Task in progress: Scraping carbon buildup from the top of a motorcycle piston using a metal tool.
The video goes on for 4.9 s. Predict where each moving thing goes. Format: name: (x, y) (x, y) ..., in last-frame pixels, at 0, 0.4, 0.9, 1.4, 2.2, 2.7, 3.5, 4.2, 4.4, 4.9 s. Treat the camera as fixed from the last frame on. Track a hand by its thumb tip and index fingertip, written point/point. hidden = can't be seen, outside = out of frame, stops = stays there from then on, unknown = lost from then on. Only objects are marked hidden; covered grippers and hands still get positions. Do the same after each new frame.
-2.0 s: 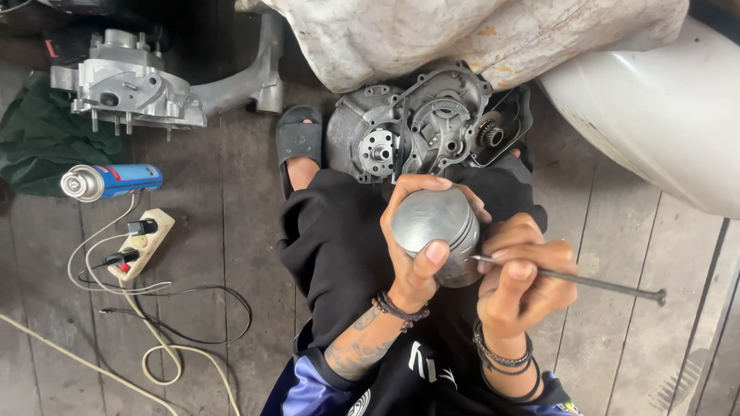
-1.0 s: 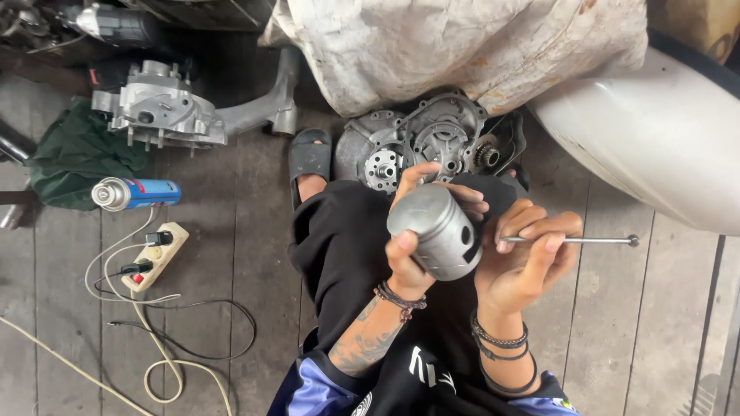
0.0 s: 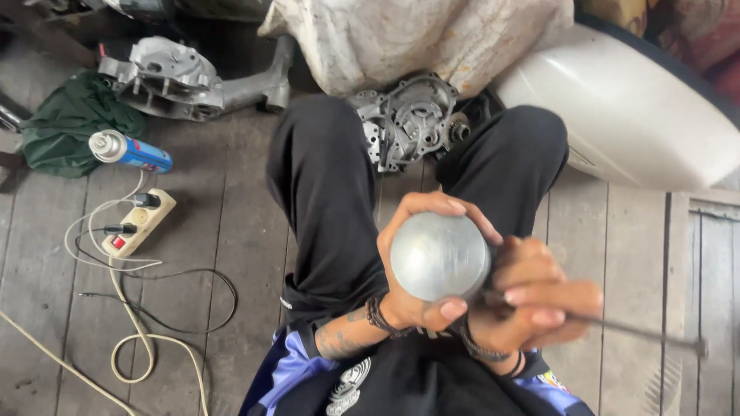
silver metal piston: (439, 257) (444, 272) (438, 279) (440, 302) (435, 295) (447, 251) (436, 250) stops
long thin metal scraping rod: (595, 321) (603, 338) (596, 310) (610, 333) (586, 295) (615, 316) (588, 315) (590, 308) stops
left hand: (462, 301)/(457, 209) (462, 319)/(462, 223) (451, 329)/(454, 225) (452, 359)/(457, 255) (432, 349)/(455, 250) (390, 262)/(461, 171) (452, 281)/(441, 188) (446, 274)/(443, 185) (445, 274)/(442, 185) (449, 285)/(440, 190)
right hand: (557, 310)/(532, 294) (559, 321)/(533, 306) (557, 294)/(530, 282) (563, 314)/(542, 314) (544, 279)/(522, 276) (593, 314)/(552, 287) (546, 284)/(522, 272) (545, 278)/(522, 269) (543, 279)/(518, 271) (539, 284)/(517, 279)

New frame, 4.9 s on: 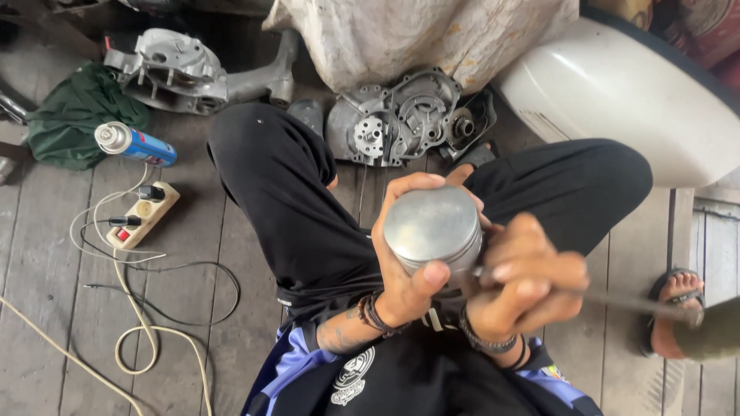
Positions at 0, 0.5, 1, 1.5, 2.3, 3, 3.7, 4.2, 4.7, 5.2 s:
silver metal piston: (434, 237) (430, 241) (471, 193) (425, 200) (402, 231) (396, 227) (395, 230) (398, 235) (401, 236) (394, 248)
long thin metal scraping rod: (587, 295) (577, 301) (568, 282) (559, 264) (547, 294) (541, 284) (547, 269) (553, 278) (554, 270) (554, 264)
left hand: (446, 272)/(437, 181) (436, 277)/(437, 187) (478, 202)/(447, 124) (466, 246)/(416, 151) (427, 269)/(405, 185) (414, 262)/(397, 182) (417, 267)/(392, 185) (426, 275)/(396, 193) (429, 275)/(401, 189) (404, 300)/(381, 202)
right hand: (536, 271)/(514, 268) (531, 281)/(511, 279) (547, 192)/(550, 175) (516, 258)/(529, 200) (506, 284)/(501, 267) (498, 274)/(480, 267) (505, 254)/(486, 254) (512, 262)/(494, 260) (514, 259)/(494, 259) (496, 249)/(480, 253)

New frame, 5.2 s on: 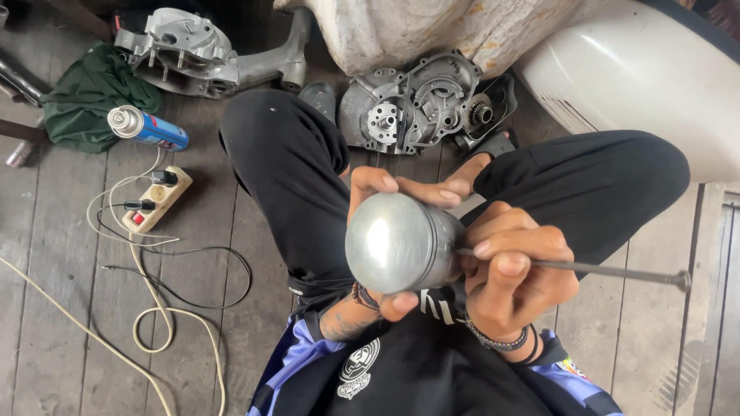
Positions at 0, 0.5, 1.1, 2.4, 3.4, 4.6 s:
silver metal piston: (402, 243) (411, 223) (409, 254) (397, 243) (409, 231) (368, 238)
long thin metal scraping rod: (573, 267) (576, 228) (586, 307) (559, 259) (546, 237) (515, 214)
left hand: (411, 297)/(391, 192) (363, 246)/(422, 166) (418, 316)/(391, 205) (409, 288)/(384, 194) (425, 264)/(401, 172) (340, 223)/(363, 181)
right hand: (512, 248)/(492, 250) (540, 220)/(515, 227) (529, 285)/(508, 265) (514, 243)/(493, 242) (530, 245)/(515, 212) (504, 217)/(468, 196)

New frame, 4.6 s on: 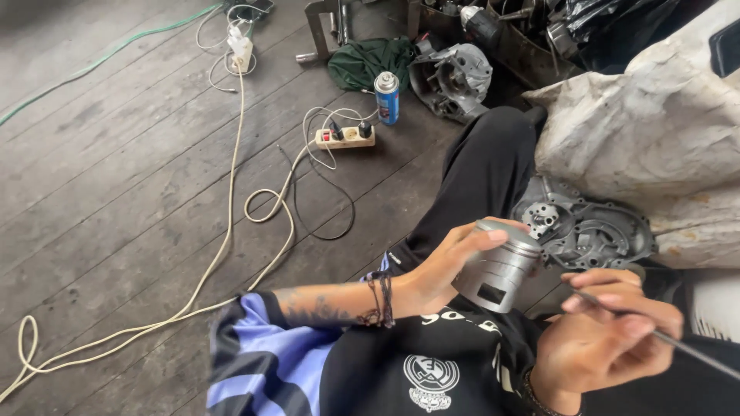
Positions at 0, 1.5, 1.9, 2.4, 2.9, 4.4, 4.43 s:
silver metal piston: (498, 266) (493, 255) (491, 256) (483, 254) (470, 255) (478, 242) (478, 243)
long thin metal scraping rod: (653, 332) (599, 317) (601, 319) (591, 331) (576, 324) (554, 357) (559, 356)
left hand: (499, 238)/(527, 232) (511, 290)/(515, 223) (498, 282)/(510, 223) (493, 280)/(505, 225) (457, 259)/(494, 228) (498, 263)/(489, 212) (499, 264)/(489, 213)
right hand: (650, 322)/(615, 297) (554, 292)/(549, 282) (565, 294)/(553, 284) (548, 300)/(534, 296) (541, 302)/(534, 296) (520, 306)/(505, 308) (520, 307)/(505, 309)

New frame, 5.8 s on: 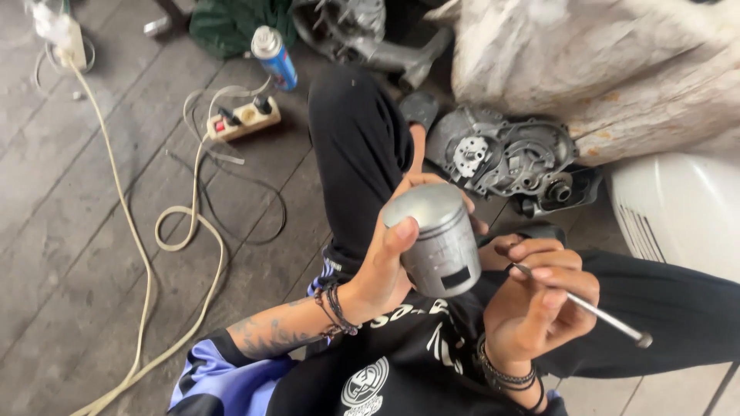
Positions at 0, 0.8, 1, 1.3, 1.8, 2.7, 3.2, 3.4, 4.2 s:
silver metal piston: (434, 239) (485, 205) (485, 217) (474, 213) (448, 203) (485, 213) stops
long thin metal scraping rod: (580, 303) (597, 282) (597, 272) (583, 287) (546, 283) (584, 286) (584, 293) (590, 290) (599, 286)
left hand: (414, 227)/(443, 192) (491, 249)/(513, 164) (494, 258)/(507, 177) (486, 255)/(491, 180) (451, 222)/(459, 160) (490, 232)/(490, 178) (495, 235)/(489, 183) stops
right hand: (551, 281)/(540, 274) (580, 263)/(567, 249) (591, 264)/(575, 243) (550, 270)/(537, 254) (518, 257)/(499, 246) (554, 259)/(531, 249) (549, 260)/(529, 257) (552, 257)/(533, 256) (558, 253)/(541, 251)

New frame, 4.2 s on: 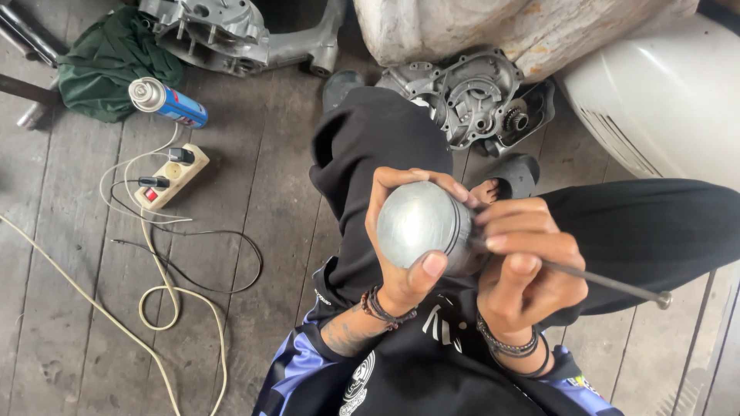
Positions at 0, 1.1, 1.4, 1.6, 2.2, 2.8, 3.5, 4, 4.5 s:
silver metal piston: (424, 228) (426, 219) (427, 214) (427, 214) (424, 233) (422, 253) (424, 237) (421, 248) (419, 246)
long thin metal scraping rod: (571, 270) (564, 300) (543, 314) (540, 318) (585, 288) (564, 300) (569, 262) (575, 272) (569, 279)
left hand: (441, 257)/(421, 184) (445, 246)/(421, 177) (443, 242)/(422, 171) (441, 239)/(421, 169) (411, 261)/(424, 186) (409, 293)/(429, 215) (384, 256)/(416, 170) (419, 282)/(421, 209) (413, 281)/(419, 208)
right hand: (518, 243)/(501, 241) (509, 265)/(493, 260) (495, 278)/(478, 269) (490, 287)/(471, 270) (536, 279)/(507, 270) (510, 285)/(483, 279) (539, 257)/(510, 253) (516, 249)/(502, 250) (517, 260)/(498, 257)

